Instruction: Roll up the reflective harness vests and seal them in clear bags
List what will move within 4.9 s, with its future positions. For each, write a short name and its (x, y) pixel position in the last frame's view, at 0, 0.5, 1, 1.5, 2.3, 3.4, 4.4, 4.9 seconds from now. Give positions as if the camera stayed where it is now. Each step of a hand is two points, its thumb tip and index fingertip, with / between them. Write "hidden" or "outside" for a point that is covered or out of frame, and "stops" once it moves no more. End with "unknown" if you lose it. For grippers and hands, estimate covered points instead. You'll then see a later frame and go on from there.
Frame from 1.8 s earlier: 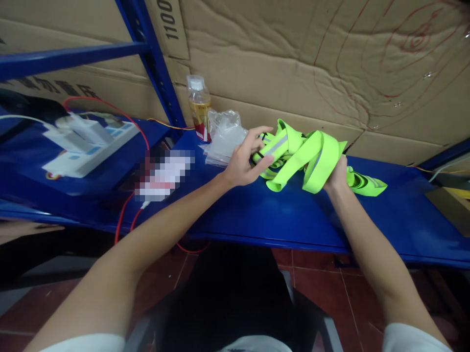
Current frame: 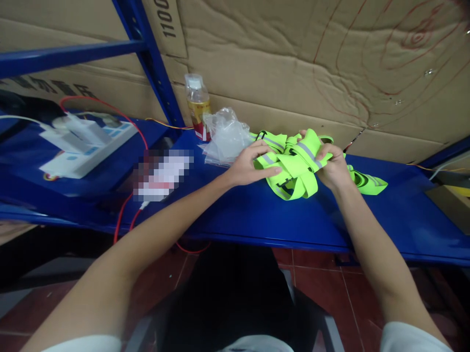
neon green reflective harness vest: (295, 168) (307, 163) (289, 183) (281, 184) (287, 198) hidden (291, 181) (289, 175)
left hand: (281, 170)/(277, 159) (287, 182)/(292, 178) (294, 185)/(297, 157) (281, 160)/(278, 147) (285, 172)/(283, 160) (278, 155)/(283, 172) (273, 156)/(265, 150) (282, 135)/(284, 135)
right hand: (307, 159)/(318, 161) (323, 140)/(326, 146) (296, 157)/(296, 147) (311, 151)/(291, 146) (316, 191)/(298, 183) unknown

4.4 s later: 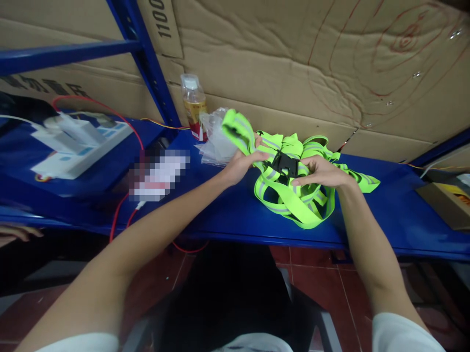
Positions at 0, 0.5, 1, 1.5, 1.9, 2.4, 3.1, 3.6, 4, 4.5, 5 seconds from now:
neon green reflective harness vest: (286, 180) (284, 173) (319, 167) (293, 259) (264, 173) (256, 178) (263, 181) (267, 187) (269, 192) (274, 199) (271, 207)
left hand: (269, 155)/(261, 149) (275, 134)/(279, 135) unknown
right hand: (293, 188)/(291, 181) (293, 186)/(292, 176) outside/(440, 160) (459, 236)/(400, 195) (307, 145)/(311, 144) (308, 160)/(310, 141) (326, 139)/(326, 118) (313, 143)/(320, 144) (320, 136)/(318, 131) (308, 141)/(300, 137) (284, 163)/(279, 160)

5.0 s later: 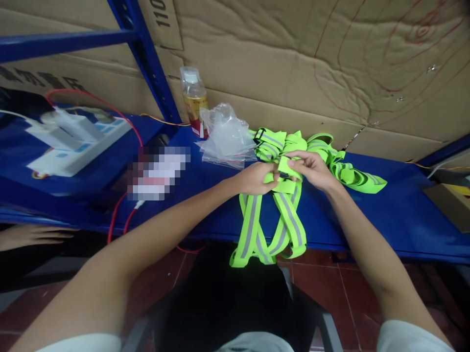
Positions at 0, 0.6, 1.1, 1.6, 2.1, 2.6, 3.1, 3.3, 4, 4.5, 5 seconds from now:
neon green reflective harness vest: (273, 207) (272, 205) (271, 202) (272, 203) (274, 199) (277, 203) (279, 201) (279, 200) (276, 198) stops
left hand: (275, 184)/(278, 181) (269, 186)/(278, 173) (279, 173)/(277, 166) (268, 163)/(262, 165) (272, 166)/(262, 166) (268, 170)/(261, 171) (268, 168)/(268, 165) (272, 168)/(270, 170) (269, 165)/(272, 161) (268, 174)/(267, 169) (270, 172)/(271, 166)
right hand: (288, 162)/(282, 158) (282, 167)/(279, 164) (280, 167)/(278, 162) (276, 184)/(275, 161) (281, 177)/(278, 165) (290, 177)/(287, 166) (291, 174)/(288, 168) (289, 174)/(292, 164) (287, 173)/(290, 163) (287, 173)/(289, 174) (285, 175)/(292, 169)

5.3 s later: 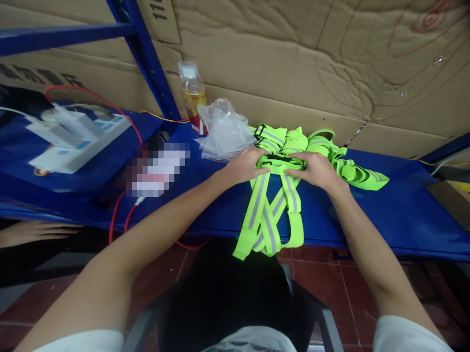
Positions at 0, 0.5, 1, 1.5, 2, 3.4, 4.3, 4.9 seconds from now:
neon green reflective harness vest: (275, 193) (275, 192) (275, 198) (274, 203) (272, 198) (267, 194) (273, 190) (273, 190)
left hand: (269, 170)/(269, 157) (270, 166)/(269, 153) (266, 167)/(267, 164) (258, 177)/(263, 173) (264, 177)/(266, 159) (261, 175)/(267, 159) (261, 174)/(264, 163) (265, 175)/(255, 168)
right hand: (285, 172)/(287, 158) (285, 170)/(287, 161) (284, 172)/(289, 168) (283, 177)/(286, 175) (282, 183)/(287, 167) (282, 181)/(283, 176) (284, 182)/(290, 169) (284, 179)/(289, 172)

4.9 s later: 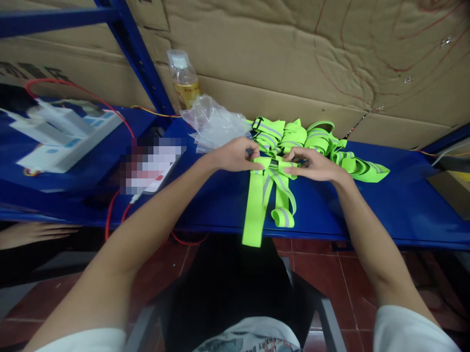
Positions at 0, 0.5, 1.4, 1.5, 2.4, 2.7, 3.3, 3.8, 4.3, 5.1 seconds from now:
neon green reflective harness vest: (271, 184) (269, 180) (271, 174) (271, 174) (280, 171) stops
left hand: (263, 169)/(252, 162) (259, 172)/(255, 159) (264, 176)/(260, 162) (266, 175)/(259, 163) (281, 198)/(282, 189) (276, 196)/(272, 194) (281, 190)/(278, 187) (272, 171)/(274, 169) (276, 170)/(276, 152) (273, 180)/(283, 163)
right hand: (282, 173)/(287, 166) (279, 183)/(281, 168) (283, 174)/(280, 164) (285, 176)/(281, 164) (281, 175)/(279, 166) (281, 173)/(281, 166) stops

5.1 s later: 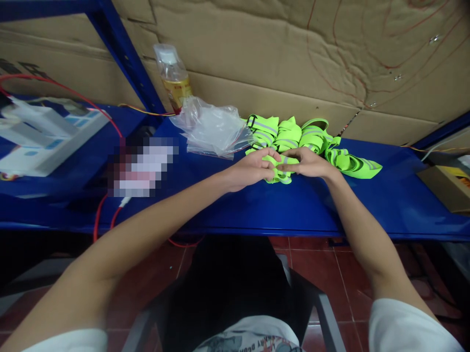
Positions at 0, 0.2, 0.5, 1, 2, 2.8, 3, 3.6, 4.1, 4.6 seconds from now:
neon green reflective harness vest: (277, 166) (277, 165) (276, 165) (277, 165) (272, 162) (267, 156) (268, 159) (266, 168) (269, 169) (273, 160)
left hand: (269, 178)/(278, 161) (277, 174)/(277, 157) (273, 173)/(273, 166) (270, 180)/(275, 177) (271, 146)/(260, 160) (252, 163)/(258, 147) (250, 163)/(257, 150) (256, 171)/(256, 166) (250, 181)/(258, 162) (258, 172)/(270, 144)
right hand: (277, 169)/(280, 167) (281, 168)/(280, 166) (283, 168)/(281, 167) (282, 169)/(281, 166) (279, 171)/(279, 154) (275, 166)/(273, 147) (273, 169)/(273, 151) (279, 178)/(282, 167) (280, 180)/(274, 161) (274, 179)/(275, 167)

